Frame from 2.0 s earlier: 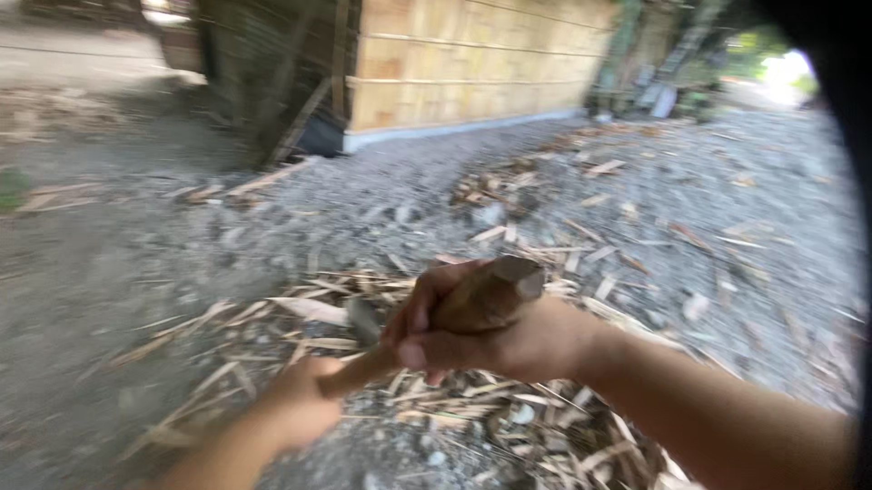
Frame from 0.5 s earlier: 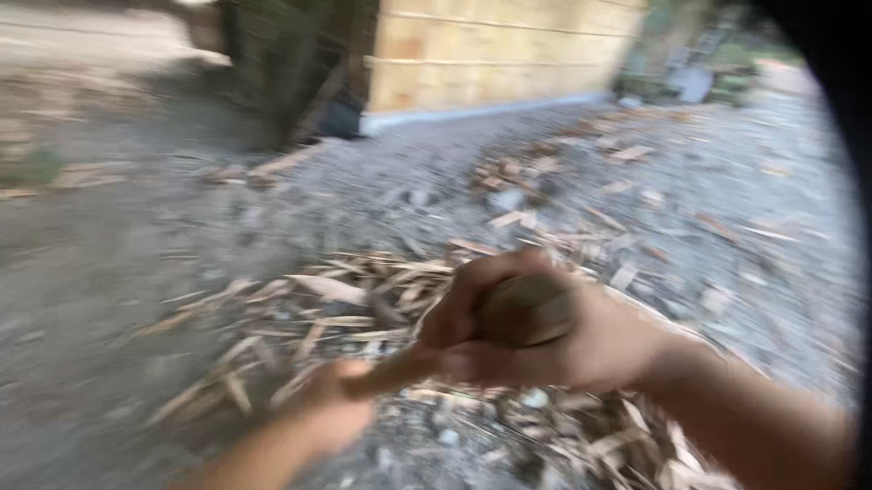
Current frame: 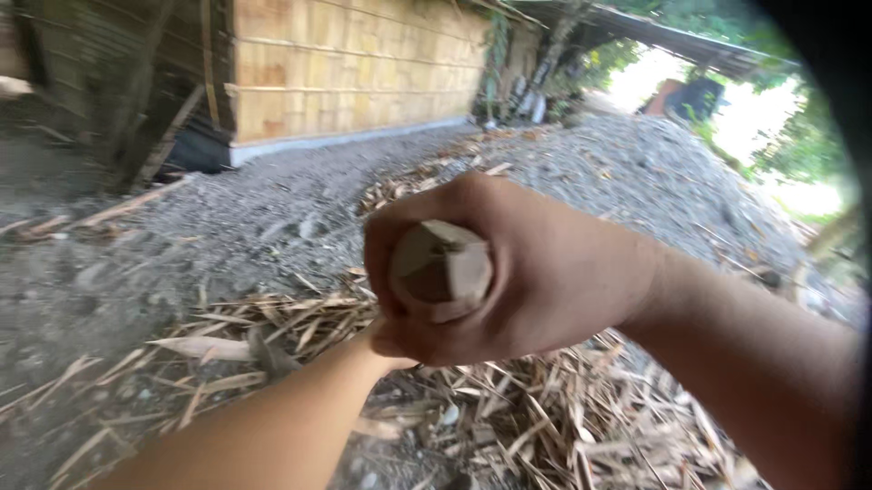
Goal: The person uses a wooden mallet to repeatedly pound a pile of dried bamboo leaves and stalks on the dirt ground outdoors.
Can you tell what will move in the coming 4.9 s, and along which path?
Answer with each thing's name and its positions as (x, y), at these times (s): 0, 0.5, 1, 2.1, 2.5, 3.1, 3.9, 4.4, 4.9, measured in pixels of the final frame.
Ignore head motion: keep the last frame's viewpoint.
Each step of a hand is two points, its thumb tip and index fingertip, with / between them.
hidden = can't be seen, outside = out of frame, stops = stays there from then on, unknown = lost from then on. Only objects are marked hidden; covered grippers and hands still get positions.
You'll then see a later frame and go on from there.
wooden-handled broom: (439, 272) (274, 279) (363, 298) (559, 238) (496, 174) (296, 231) (400, 151) (244, 169) (295, 152)
left hand: (449, 328)/(453, 318) (162, 381)/(182, 355) (289, 381)/(298, 377) (422, 367)/(424, 368) (498, 302)/(499, 298) (181, 354)/(206, 348) (402, 264)/(408, 258) (134, 316)/(132, 318) (299, 294)/(297, 295)
right hand: (393, 362)/(397, 324) (112, 386)/(141, 348) (243, 393)/(252, 354) (555, 269)/(569, 258) (517, 228)/(515, 205) (227, 239)/(232, 222) (309, 165)/(313, 151) (109, 176)/(121, 155) (213, 90)/(235, 112)

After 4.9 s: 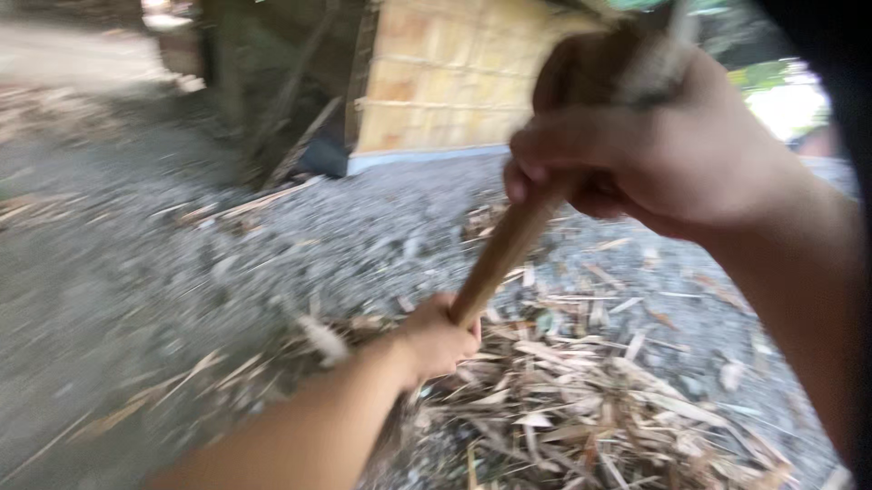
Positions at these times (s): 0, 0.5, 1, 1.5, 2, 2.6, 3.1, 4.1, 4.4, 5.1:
wooden-handled broom: (538, 204) (457, 151) (442, 303) (679, 224) (581, 146) (597, 238) (535, 137) (629, 266) (767, 275) outside
left hand: (474, 349)/(471, 348) (470, 310)/(458, 300) (302, 369)/(311, 368) (552, 354)/(554, 354) (402, 313)/(405, 312) (519, 318)/(519, 306) (463, 240)/(464, 233) (573, 291)/(575, 290) (545, 285)/(552, 287) outside
right hand: (534, 151)/(551, 182) (372, 242)/(395, 215) (363, 351)/(377, 329) (630, 288)/(648, 267) (578, 161)/(594, 151) (523, 223)/(519, 199) (494, 86)/(534, 93) (568, 261)/(570, 244) (747, 267)/(771, 252) outside

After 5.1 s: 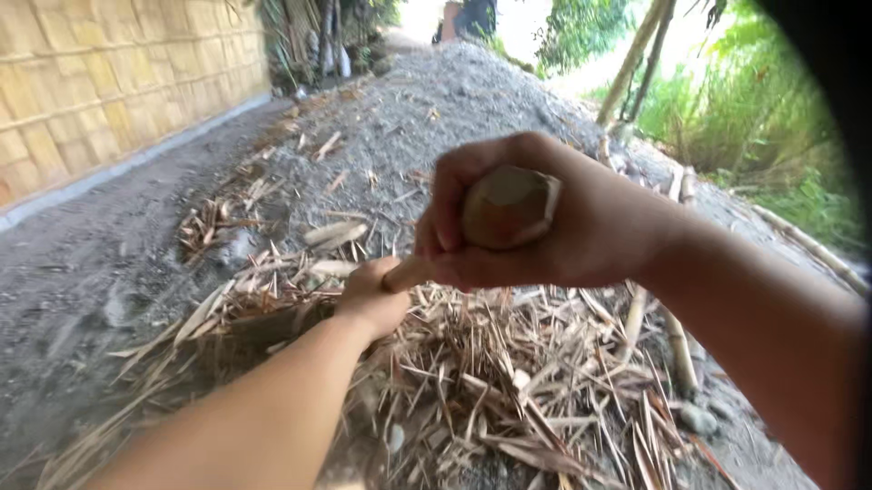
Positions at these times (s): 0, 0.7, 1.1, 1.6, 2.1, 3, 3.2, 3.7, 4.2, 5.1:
wooden-handled broom: (493, 218) (172, 362) (216, 384) (561, 120) (411, 320) (634, 267) (698, 208) (501, 424) (795, 148) (599, 435)
left hand: (406, 289)/(413, 285) outside outside (447, 261)/(439, 254) (280, 466)/(253, 488) (543, 287)/(518, 275) (537, 310)/(515, 300) outside (628, 322)/(612, 330) outside
right hand: (443, 279)/(453, 250) outside (77, 443)/(117, 437) (598, 243)/(581, 221) (489, 388)/(464, 371) (862, 373)/(815, 337) outside outside outside outside

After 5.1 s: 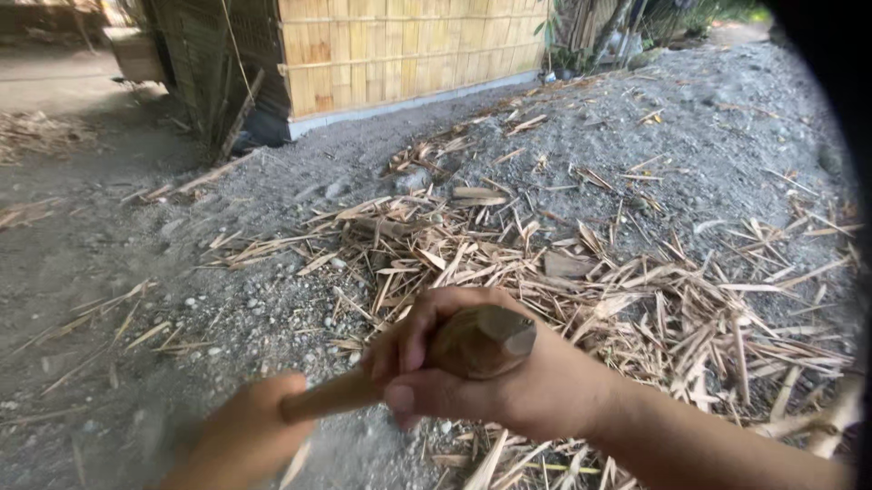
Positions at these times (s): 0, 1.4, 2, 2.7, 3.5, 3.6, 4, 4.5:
wooden-handled broom: (450, 354) (841, 274) (729, 205) (611, 285) (442, 121) (460, 213) (680, 189) (602, 119)
left hand: (315, 409)/(303, 418) (647, 381)/(632, 388) (625, 315)/(611, 289) (451, 404)/(438, 408) (368, 293)/(354, 297) (365, 303)/(345, 327) (575, 267)/(556, 292) (506, 222)/(498, 221)
right hand: (407, 403)/(407, 381) outside outside/(862, 257) (655, 341)/(651, 323) (369, 181)/(374, 153) (443, 249)/(444, 232) (706, 192)/(708, 184) (625, 122)/(621, 99)

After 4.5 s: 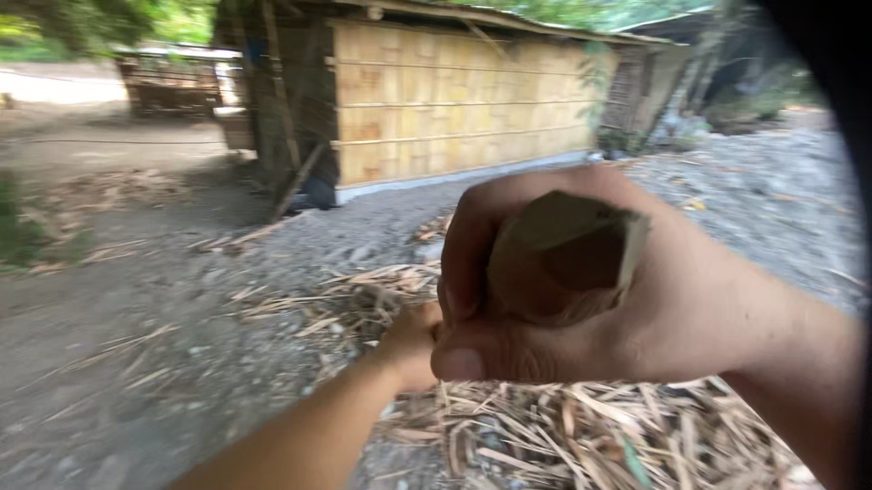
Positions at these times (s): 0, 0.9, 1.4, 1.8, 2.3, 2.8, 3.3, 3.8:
wooden-handled broom: (556, 264) (314, 304) (231, 203) (250, 299) (193, 293) (139, 244) (266, 293) (215, 192)
left hand: (471, 339)/(466, 333) (386, 351)/(388, 350) (224, 313)/(222, 331) (238, 366)/(233, 380) (295, 321)/(296, 329) (128, 334)/(128, 349) (306, 367)/(313, 365) (310, 307)/(303, 302)
right hand: (457, 369)/(468, 326) (163, 339)/(175, 320) outside (50, 336)/(77, 321) outside/(8, 313) outside (50, 345)/(88, 322) outside

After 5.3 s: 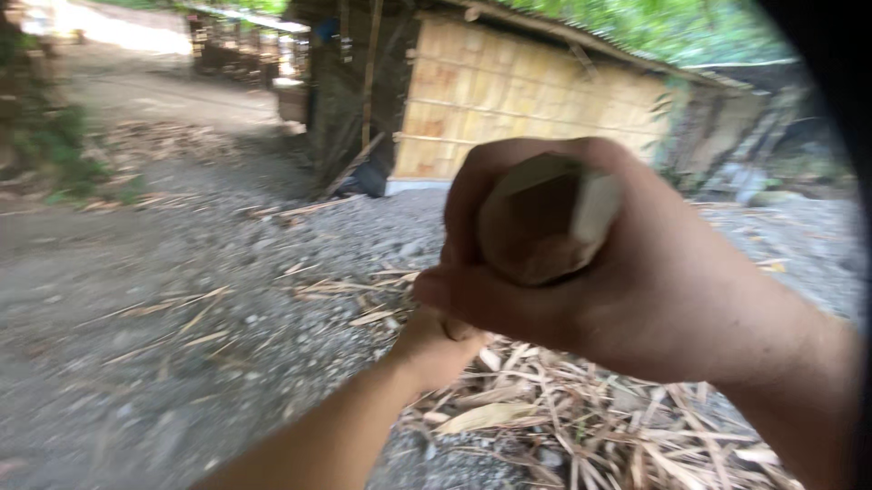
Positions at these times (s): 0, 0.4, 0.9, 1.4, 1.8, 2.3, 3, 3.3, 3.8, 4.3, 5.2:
wooden-handled broom: (538, 229) (540, 312) (733, 236) (550, 193) (473, 265) (487, 270) (526, 183) (478, 242) (464, 238) (507, 138) (478, 232)
left hand: (491, 324)/(492, 301) (439, 357)/(430, 364) (639, 358)/(630, 367) (558, 291)/(547, 289) (392, 317)/(383, 327) (566, 320)/(565, 325) (421, 276)/(431, 269) (386, 322)/(392, 322) (572, 321)/(579, 312) (447, 269)/(446, 267) (557, 332)/(556, 313)
right hand: (432, 305)/(464, 284) (514, 371)/(528, 353) (753, 279)/(761, 265) (582, 235)/(585, 204) (440, 262)/(457, 248) (480, 267)/(478, 251) (484, 172)/(498, 171) (442, 228)/(450, 227) (440, 237)/(446, 224) (428, 140)/(445, 125) (441, 241)/(450, 221)

